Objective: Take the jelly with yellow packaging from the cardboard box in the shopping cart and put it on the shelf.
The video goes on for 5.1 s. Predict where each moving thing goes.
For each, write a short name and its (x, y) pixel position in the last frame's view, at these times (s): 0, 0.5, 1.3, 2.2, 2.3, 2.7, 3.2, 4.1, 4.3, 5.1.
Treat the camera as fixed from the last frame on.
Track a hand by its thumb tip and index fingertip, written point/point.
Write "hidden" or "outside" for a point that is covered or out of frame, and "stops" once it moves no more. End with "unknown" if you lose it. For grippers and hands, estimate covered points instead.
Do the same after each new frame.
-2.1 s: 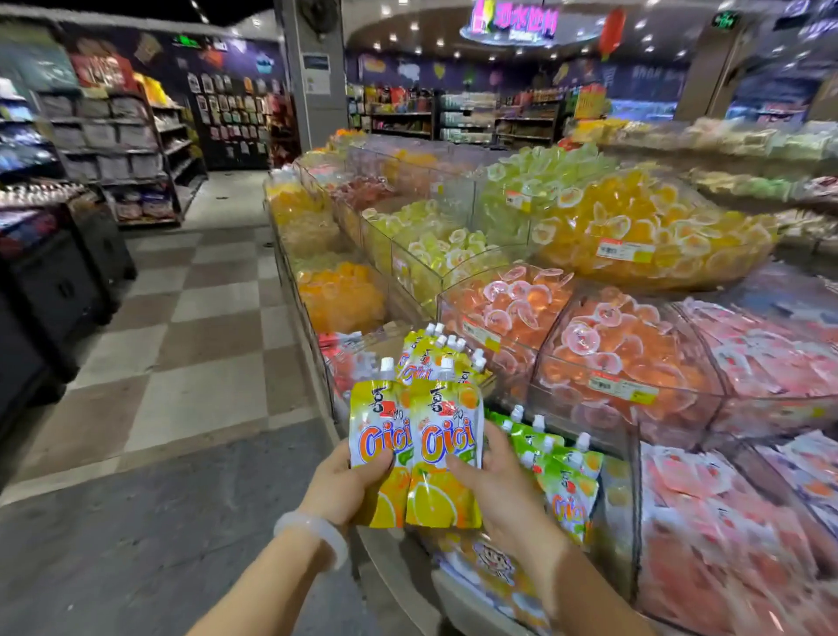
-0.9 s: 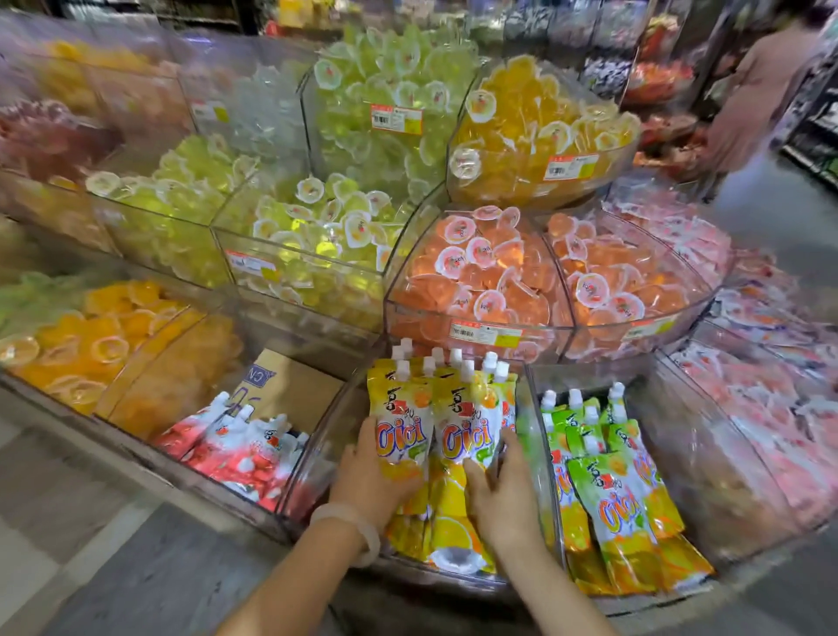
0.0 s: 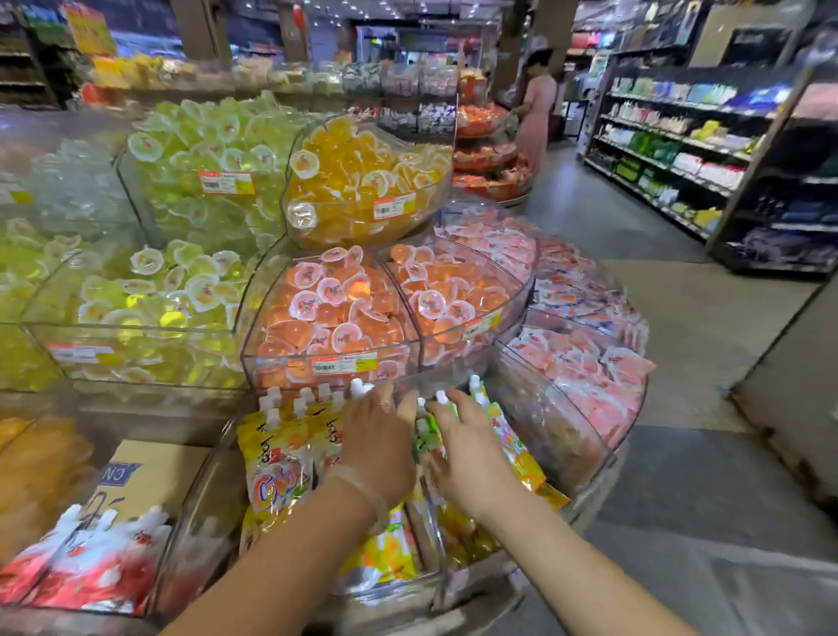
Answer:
left hand: (425, 443)/(416, 375) (775, 519)/(788, 439) outside outside outside outside outside outside outside outside
right hand: (428, 447)/(426, 394) outside outside outside outside outside outside outside outside outside

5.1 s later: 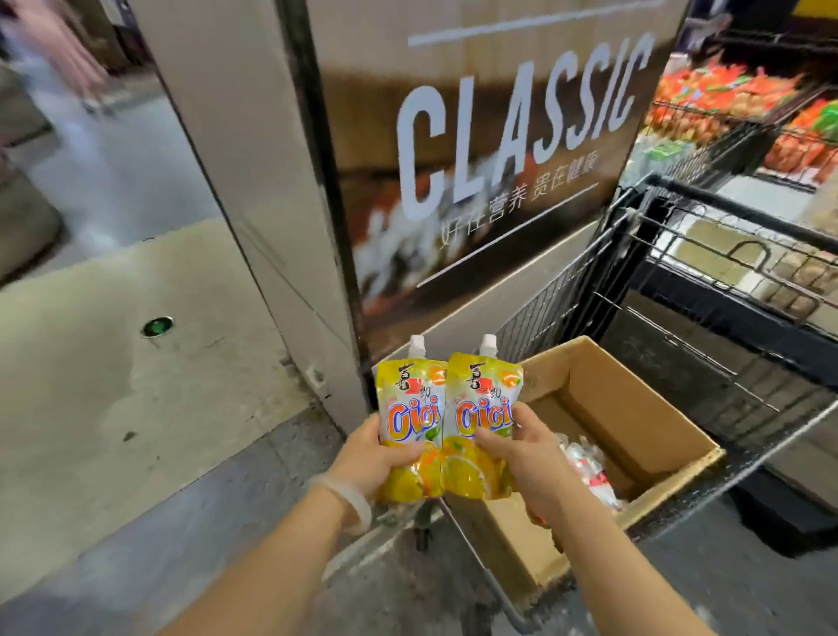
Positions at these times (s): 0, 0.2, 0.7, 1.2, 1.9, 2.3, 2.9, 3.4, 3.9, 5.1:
yellow jelly pouch: (411, 424) (324, 441) outside hidden hidden hidden hidden hidden hidden hidden
yellow jelly pouch: (481, 422) (394, 435) outside hidden hidden hidden hidden hidden hidden hidden
left hand: (428, 452)/(416, 425) (341, 469)/(328, 440) outside unknown
right hand: (471, 435)/(477, 407) (387, 451)/(389, 418) outside unknown

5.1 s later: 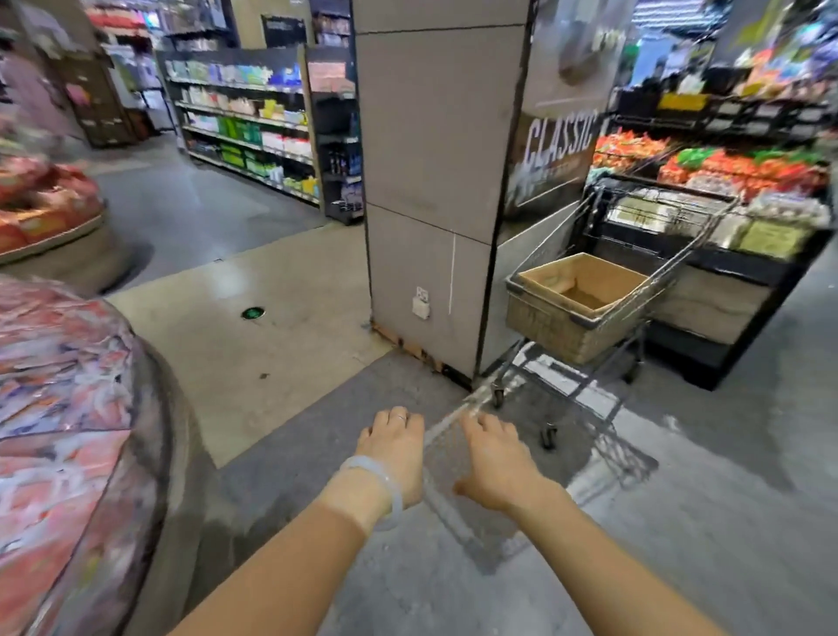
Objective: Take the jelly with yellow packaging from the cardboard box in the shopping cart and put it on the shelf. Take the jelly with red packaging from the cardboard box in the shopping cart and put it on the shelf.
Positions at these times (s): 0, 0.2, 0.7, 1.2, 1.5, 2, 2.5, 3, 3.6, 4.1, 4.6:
red and white jelly pouch: hidden hidden hidden (568, 316) (568, 316) (568, 316) (569, 324) (572, 297) (569, 238) (482, 228) (304, 363)
red and white jelly pouch: hidden hidden hidden hidden (583, 324) (583, 324) (586, 333) (589, 305) (594, 237) (507, 219) (345, 320)
left hand: (422, 474)/(420, 410) (466, 425)/(463, 378) (525, 309)/(527, 288) (564, 264)/(566, 249) (572, 258)/(576, 246) (570, 296)/(569, 292) (578, 322)/(566, 324) (576, 299)/(579, 295) (579, 242)/(572, 240) (495, 230)/(487, 227) (340, 356)/(312, 353)
right hand: (453, 479)/(461, 420) (489, 429)/(501, 385) (540, 316)/(548, 298) (578, 265)/(584, 253) (586, 262)/(594, 252) (586, 303)/(597, 305) (579, 329)/(592, 340) (584, 302)/(588, 305) (586, 242)/(588, 236) (507, 230)/(501, 220) (362, 341)/(325, 333)

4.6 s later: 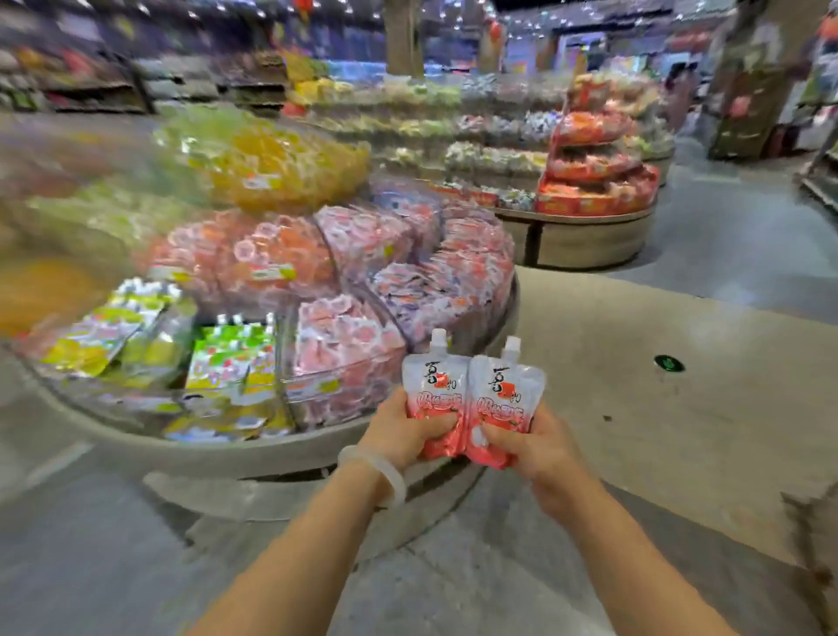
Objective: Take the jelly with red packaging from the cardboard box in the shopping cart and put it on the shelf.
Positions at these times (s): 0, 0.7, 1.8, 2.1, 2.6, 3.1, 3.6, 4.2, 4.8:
red and white jelly pouch: (435, 400) (35, 368) outside (26, 300) (119, 324) (117, 324) (113, 328) (122, 324) (122, 324)
red and white jelly pouch: (501, 407) (97, 340) outside (32, 286) (95, 303) (99, 310) (96, 315) hidden hidden
left hand: (456, 427)/(448, 400) (56, 368)/(44, 350) outside (2, 293)/(2, 289) (88, 307)/(99, 309) (85, 314)/(88, 313) (73, 317)/(87, 307) (63, 284)/(84, 266) outside/(10, 356)
right hand: (473, 437)/(478, 398) (89, 369)/(74, 344) outside (29, 299)/(15, 285) (93, 315)/(76, 305) (98, 316)/(97, 308) (86, 322)/(99, 315) (66, 293)/(91, 284) outside

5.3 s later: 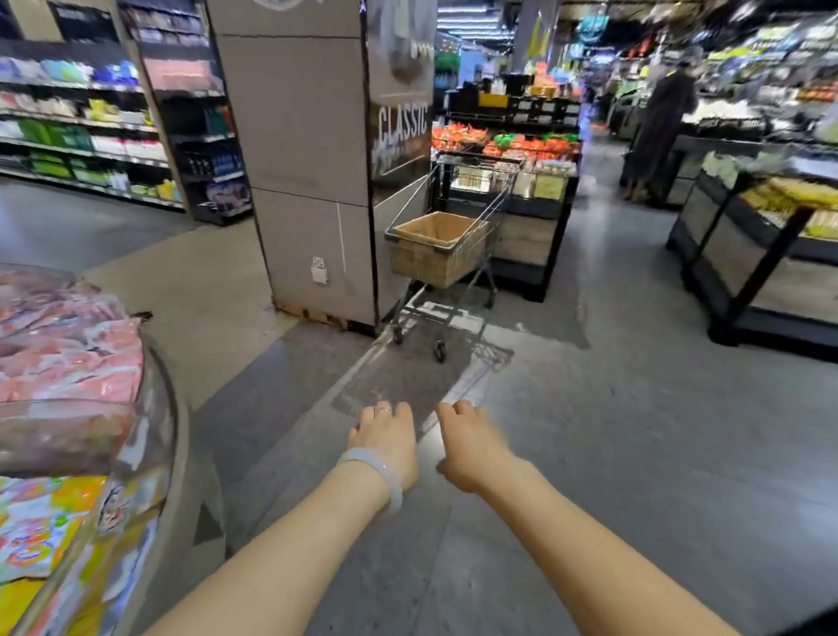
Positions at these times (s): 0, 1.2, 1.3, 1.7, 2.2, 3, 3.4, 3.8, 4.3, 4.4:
red and white jelly pouch: hidden hidden hidden (431, 257) (431, 257) (434, 258) (432, 243) (431, 213) (398, 191) (382, 192)
red and white jelly pouch: hidden hidden hidden (453, 261) (453, 261) (450, 262) (444, 250) (446, 222) (412, 195) (397, 195)
left hand: (405, 457)/(401, 414) (434, 228)/(429, 219) (430, 222)/(428, 214) (426, 206)/(427, 201) (430, 223)/(431, 222) (433, 258)/(430, 259) (434, 245)/(434, 244) (433, 215)/(431, 214) (402, 192)/(396, 191) (388, 195)/(381, 193)
right hand: (444, 455)/(440, 409) (447, 228)/(443, 220) (443, 222)/(441, 214) (443, 208)/(443, 203) (445, 226)/(449, 223) (447, 259)/(456, 265) (440, 248)/(446, 249) (441, 220)/(444, 223) (412, 195)/(410, 192) (397, 196)/(394, 192)

